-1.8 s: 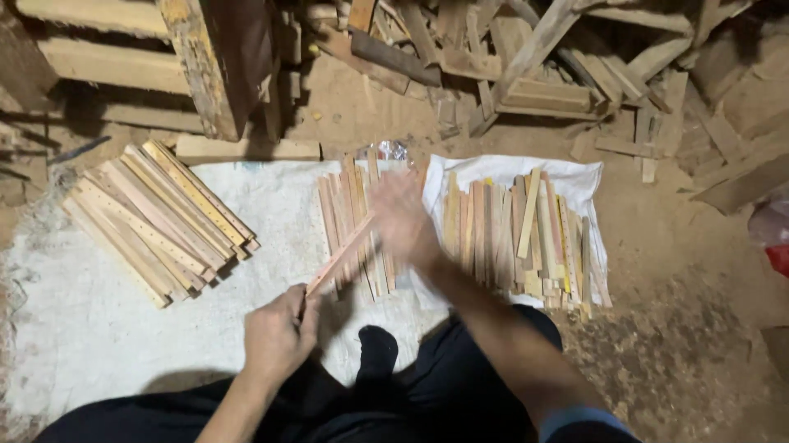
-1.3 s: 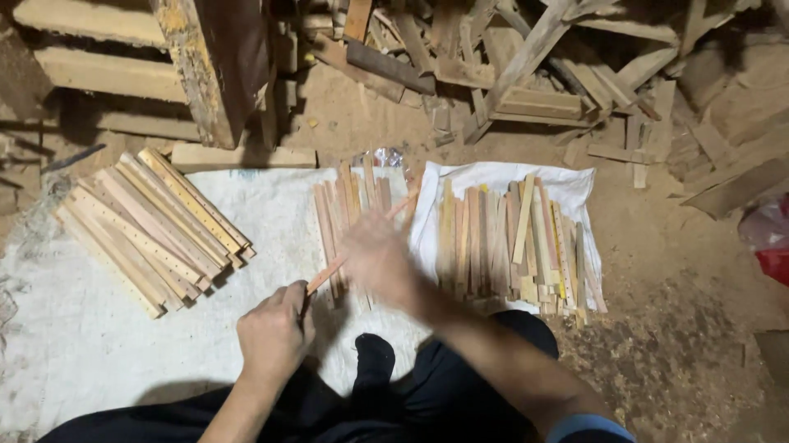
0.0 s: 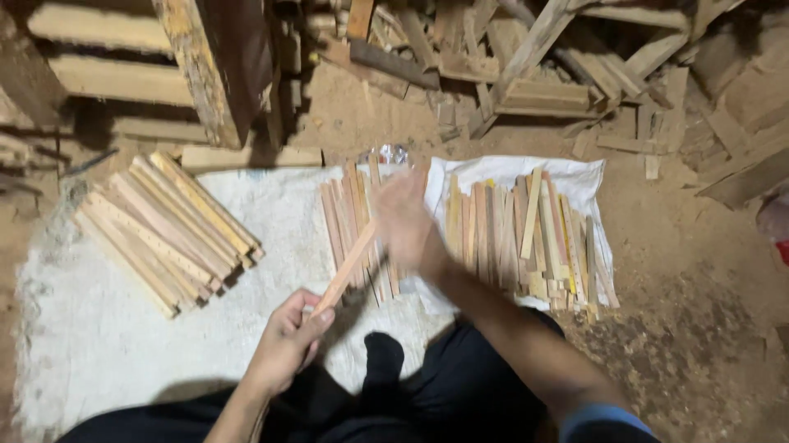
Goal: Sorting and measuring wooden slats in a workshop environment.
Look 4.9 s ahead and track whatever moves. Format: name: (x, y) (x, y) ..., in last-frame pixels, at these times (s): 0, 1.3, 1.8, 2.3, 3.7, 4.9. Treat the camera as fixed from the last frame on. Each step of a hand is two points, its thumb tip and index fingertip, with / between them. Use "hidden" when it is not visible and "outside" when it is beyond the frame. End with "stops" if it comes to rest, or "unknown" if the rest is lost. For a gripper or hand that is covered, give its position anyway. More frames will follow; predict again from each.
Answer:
pale pink wooden slat with holes: (364, 244) (368, 249) (367, 239) (362, 254) (269, 233) (359, 269)
left hand: (331, 307)/(325, 314) (325, 311)/(348, 321) (331, 296)/(343, 311) (324, 312)/(348, 315) (320, 284)/(327, 282) (343, 326)/(338, 344)
right hand: (388, 217)/(388, 194) (404, 190)/(383, 187) (335, 269)/(332, 271) (382, 228)/(369, 213) (403, 203)/(395, 193) (384, 213)/(379, 197)

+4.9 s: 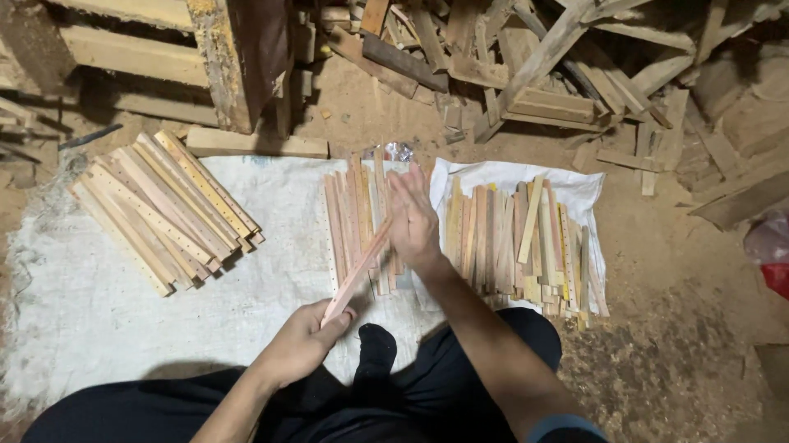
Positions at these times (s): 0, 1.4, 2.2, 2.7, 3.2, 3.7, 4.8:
pale pink wooden slat with holes: (367, 258) (360, 250) (356, 236) (361, 236) (372, 229) (338, 238) (345, 258)
left hand: (349, 314)/(342, 331) (331, 314)/(324, 315) (303, 293)/(308, 287) (321, 293)/(318, 285) (318, 287)/(309, 279) (294, 291)/(281, 298) (322, 315)/(321, 325)
right hand: (397, 205)/(394, 188) (397, 199)/(389, 177) (385, 215)/(374, 213) (367, 230)/(361, 213) (333, 263)/(324, 245) (413, 195)/(408, 201) (404, 205)/(395, 227)

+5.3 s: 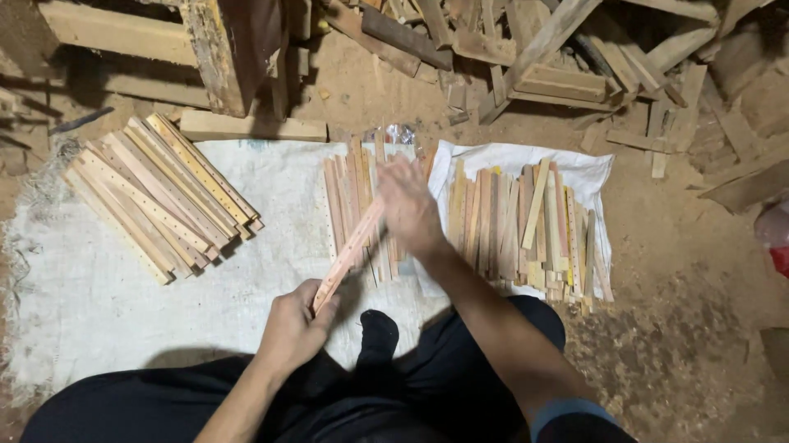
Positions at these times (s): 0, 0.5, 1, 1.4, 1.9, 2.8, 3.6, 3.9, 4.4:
pale pink wooden slat with holes: (355, 242) (353, 244) (362, 240) (353, 249) (359, 258) (332, 243) (177, 179) (186, 175) (194, 184)
left hand: (335, 301)/(335, 306) (325, 298)/(320, 298) (336, 295)/(340, 305) (321, 293)/(350, 308) (326, 298)/(345, 320) (308, 274)/(330, 305) (224, 214)/(220, 222) (224, 203)/(205, 205) (289, 241)/(287, 244)
right hand: (391, 202)/(384, 188) (373, 210)/(376, 213) (381, 195)/(368, 186) (371, 214)/(362, 192) (386, 197)/(380, 176) (358, 216)/(343, 189) (235, 229)/(247, 243) (248, 225)/(257, 230) (324, 245)/(317, 242)

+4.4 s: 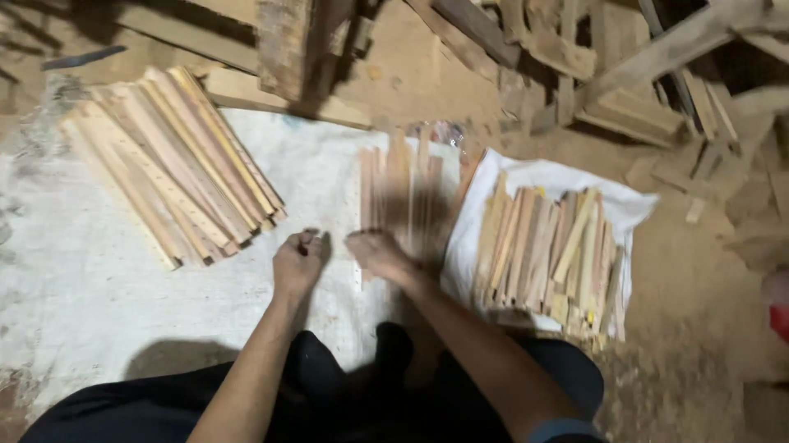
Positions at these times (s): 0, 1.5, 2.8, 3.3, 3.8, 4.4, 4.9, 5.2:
orange wooden slat with holes: (459, 201) (468, 203) (459, 224) (430, 240) (418, 264) (420, 267) (437, 263) (423, 264)
left hand: (318, 239)/(313, 240) (411, 276)/(400, 253) (442, 281)/(442, 299) (393, 334)/(395, 303) (375, 350)/(370, 340) (369, 342)/(365, 338) (363, 334)/(352, 327) (371, 347)/(367, 333)
right hand: (354, 247)/(346, 240) (458, 241)/(446, 250) (472, 213)/(455, 203) (416, 343)/(406, 318) (395, 347)/(387, 309) (452, 249)/(434, 249) (404, 291)/(396, 288) (416, 317)/(421, 340)

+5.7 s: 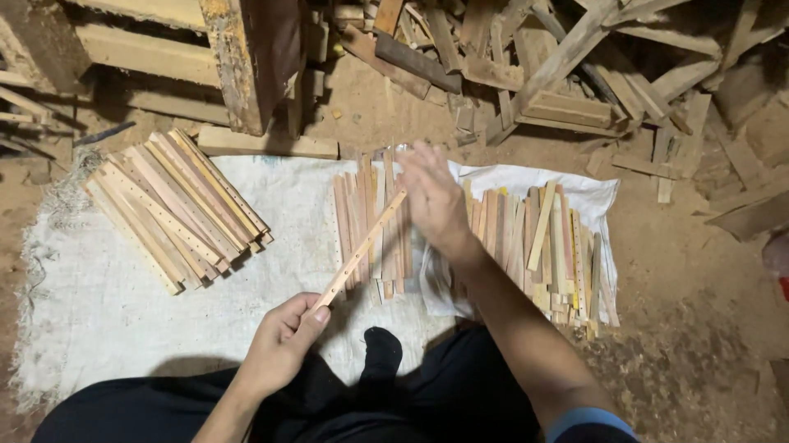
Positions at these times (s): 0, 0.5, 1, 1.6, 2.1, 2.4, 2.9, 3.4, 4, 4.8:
orange wooden slat with holes: (369, 239) (367, 230) (367, 242) (355, 231) (360, 255) (354, 254) (362, 233) (369, 248) (273, 216) (363, 252)
left hand: (325, 312)/(337, 318) (323, 300)/(338, 328) (326, 310)/(350, 309) (324, 296)/(334, 320) (332, 327)/(333, 350) (327, 310)/(336, 339) (329, 295)/(342, 326) (310, 300)/(328, 299) (320, 281)/(330, 284) (336, 318)/(329, 338)
right hand: (405, 190)/(392, 199) (362, 247)/(350, 254) (392, 187)/(384, 164) (347, 286)/(332, 267) (390, 228)/(376, 206) (365, 243)/(357, 224) (384, 208)/(389, 182) (412, 169)/(401, 164) (396, 240)/(393, 232) (363, 220)/(356, 208)

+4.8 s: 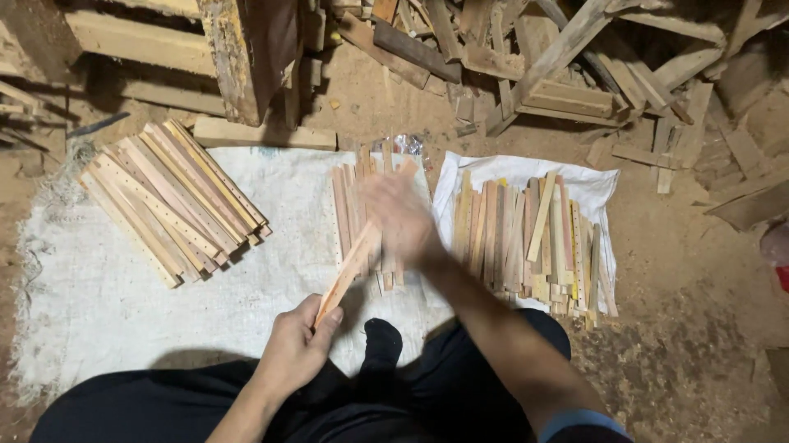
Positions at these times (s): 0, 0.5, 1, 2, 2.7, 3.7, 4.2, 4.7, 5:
orange wooden slat with holes: (365, 244) (365, 232) (353, 227) (365, 229) (353, 246) (380, 256) (370, 244) (371, 248) (206, 283)
left hand: (338, 310)/(331, 330) (318, 300)/(316, 284) (312, 290)/(302, 278) (333, 299)/(322, 298) (297, 292)/(293, 267) (331, 291)/(347, 297) (331, 286)/(345, 325) (325, 299)/(359, 307) (303, 253)/(296, 241)
right hand: (365, 212)/(358, 200) (367, 215)/(349, 210) (365, 210)/(349, 207) (334, 256)/(327, 245) (379, 221)/(377, 236) (380, 220)/(369, 208) (348, 281)/(335, 268) (405, 187)/(403, 172) (387, 217)/(377, 210)

